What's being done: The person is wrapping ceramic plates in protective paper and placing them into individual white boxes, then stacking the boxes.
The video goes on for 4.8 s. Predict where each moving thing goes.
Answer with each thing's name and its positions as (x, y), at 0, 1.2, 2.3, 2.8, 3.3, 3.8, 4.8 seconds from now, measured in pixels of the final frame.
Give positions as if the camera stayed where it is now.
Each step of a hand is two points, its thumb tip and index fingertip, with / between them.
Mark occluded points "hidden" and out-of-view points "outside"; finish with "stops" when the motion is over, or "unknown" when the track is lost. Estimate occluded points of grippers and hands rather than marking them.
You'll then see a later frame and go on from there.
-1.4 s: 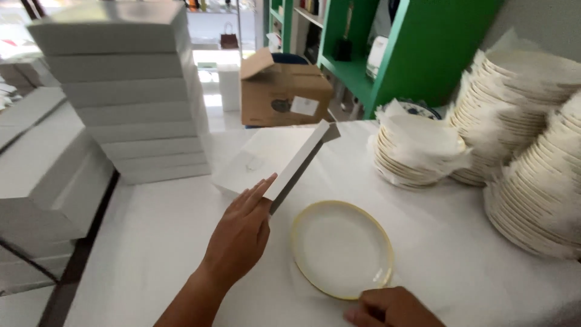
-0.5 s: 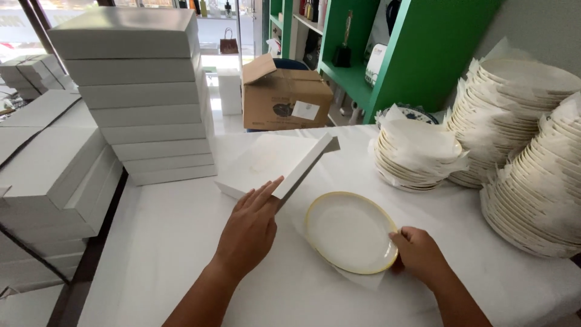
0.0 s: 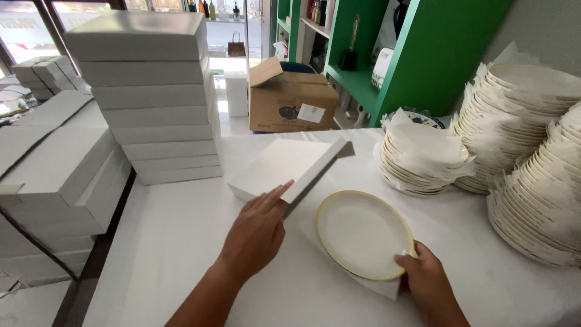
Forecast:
white gift box with gold emblem: (287, 172) (334, 225) (340, 240) (310, 245) (275, 209) (285, 204) (288, 215)
pair of gold-rimmed plates with paper: (365, 235) (394, 244) hidden hidden (274, 190) (281, 190) (287, 218)
left hand: (279, 217)/(290, 210) (303, 225)/(299, 220) (298, 226)/(299, 211) (261, 226)/(285, 241) (189, 208)/(200, 212) (236, 210)/(221, 176) (225, 208)/(234, 199)
right hand: (398, 256)/(393, 245) (406, 253)/(403, 243) (390, 265)/(375, 251) (345, 231)/(364, 163) (300, 212)/(315, 183) (301, 214)/(331, 175) (346, 207)/(344, 190)

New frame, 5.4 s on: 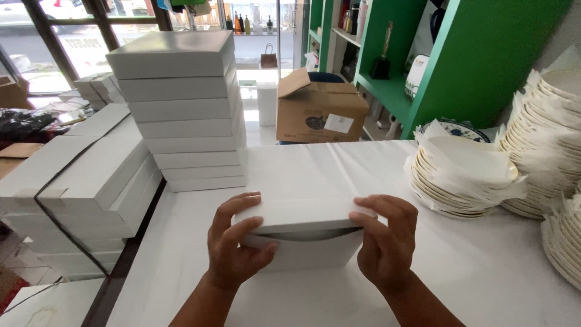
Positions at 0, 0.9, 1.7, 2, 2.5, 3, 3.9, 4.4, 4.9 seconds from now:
white gift box with gold emblem: (304, 232) (299, 228) (301, 227) (301, 226) (319, 280) (311, 193) (280, 159) stops
left hand: (275, 242)/(257, 222) (297, 222)/(284, 211) (272, 208)/(269, 205) (274, 215)/(268, 208) (271, 321)/(277, 280) (278, 256)/(273, 226) (262, 247)/(263, 241) stops
right hand: (373, 219)/(354, 216) (322, 223)/(323, 209) (346, 206)/(347, 200) (350, 204)/(347, 201) (394, 258)/(376, 257) (349, 207)/(347, 200) (305, 153)/(321, 159) (285, 181)/(295, 152) (283, 179)/(295, 152)

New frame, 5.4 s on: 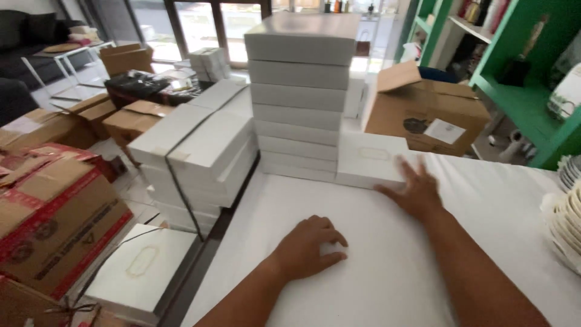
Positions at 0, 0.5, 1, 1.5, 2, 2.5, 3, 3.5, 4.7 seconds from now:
gold-rimmed white plate: hidden outside outside outside outside outside outside outside (410, 260)
gold-rimmed white plate: hidden hidden hidden hidden hidden hidden outside outside (402, 268)
white protective paper sheet: hidden outside outside outside outside outside outside outside (401, 231)
left hand: (343, 257)/(343, 248) (334, 247)/(337, 242) (327, 242)/(330, 240) (326, 242)/(329, 238) (327, 241)/(330, 240) (329, 241)/(331, 241) (330, 241)/(333, 241) (330, 240)/(333, 241) (305, 226)/(387, 267)
right hand: (375, 189)/(396, 158) outside outside outside outside outside outside outside (467, 294)/(457, 281)

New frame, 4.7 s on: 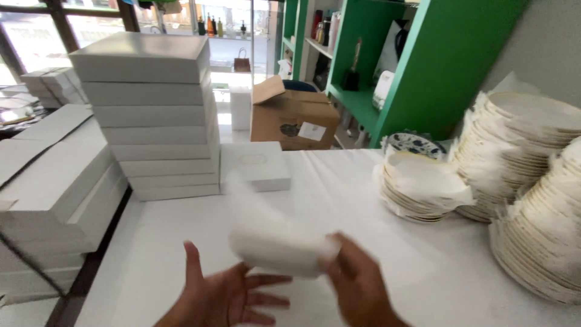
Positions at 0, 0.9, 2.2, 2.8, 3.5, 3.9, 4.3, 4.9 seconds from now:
gold-rimmed white plate: (281, 245) (269, 290) (248, 285) (267, 301) (279, 290) (374, 263) (392, 289) (388, 286)
gold-rimmed white plate: (280, 254) (269, 294) hidden (267, 305) stops
white protective paper sheet: (268, 223) (261, 291) outside hidden hidden hidden hidden hidden
white protective paper sheet: hidden hidden hidden outside outside outside outside (259, 300)
left hand: (187, 245)/(273, 258) (235, 253)/(251, 272) (283, 272)/(290, 265) (228, 279)/(200, 290) (225, 312)/(205, 296) (228, 297)/(204, 296) (232, 267)/(236, 264) (226, 249)/(227, 261)
right hand: (326, 257)/(321, 250) (316, 309)/(300, 318) outside (309, 298)/(341, 290) (325, 268)/(345, 285) (419, 270)/(427, 294) (435, 295)/(433, 317) (301, 265)/(306, 243)

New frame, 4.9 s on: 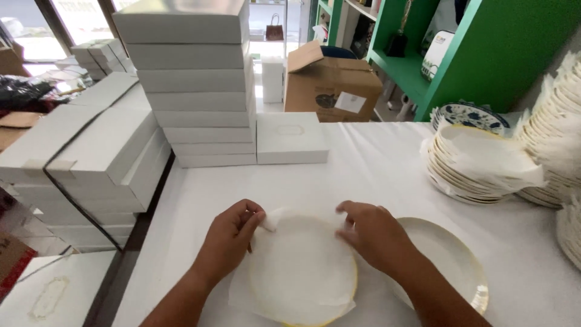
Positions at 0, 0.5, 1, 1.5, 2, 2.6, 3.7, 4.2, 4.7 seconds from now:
white protective paper sheet: (295, 265) (308, 201) (296, 252) (297, 247) (296, 250) (297, 259) (300, 243) (301, 265) (299, 270)
left hand: (261, 214)/(263, 226) (250, 212)/(254, 215) (257, 248)/(274, 215) (267, 244)/(233, 266) (258, 227)/(253, 228) (266, 283)/(254, 227) (260, 213)/(253, 221) (253, 246)/(249, 224) (249, 237)/(251, 220)
right hand: (336, 236)/(341, 214) (356, 221)/(355, 221) (342, 274)/(348, 284) (348, 268)/(351, 273) (347, 294)/(351, 292) (350, 314)/(353, 316) (358, 210)/(368, 194) (349, 239)/(349, 245) (334, 269)/(338, 247)

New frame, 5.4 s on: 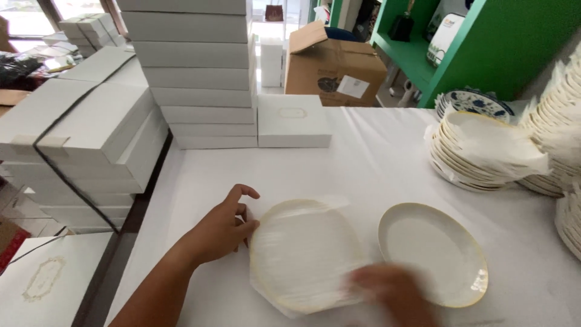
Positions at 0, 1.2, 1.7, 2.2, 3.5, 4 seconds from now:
gold-rimmed white plate: (433, 254) (319, 230) (306, 244) (306, 249) (328, 230) (328, 230)
gold-rimmed white plate: (305, 255) (305, 255) (305, 248) (306, 253) (328, 234) (328, 234)
white protective paper sheet: (305, 257) (310, 299) (310, 299) (338, 299) hidden hidden
white gift box with gold emblem: (45, 279) (45, 279) (45, 279) (45, 279) (45, 279) (35, 292)
left hand: (254, 223)/(258, 205) (251, 221)/(257, 200) (248, 224)/(257, 200) (260, 226)/(245, 246) (52, 294)/(42, 285) (70, 326)/(51, 287)
right hand: (354, 298)/(354, 282) (376, 227)/(364, 218) (357, 238)/(342, 226) (340, 226)/(358, 237) unknown

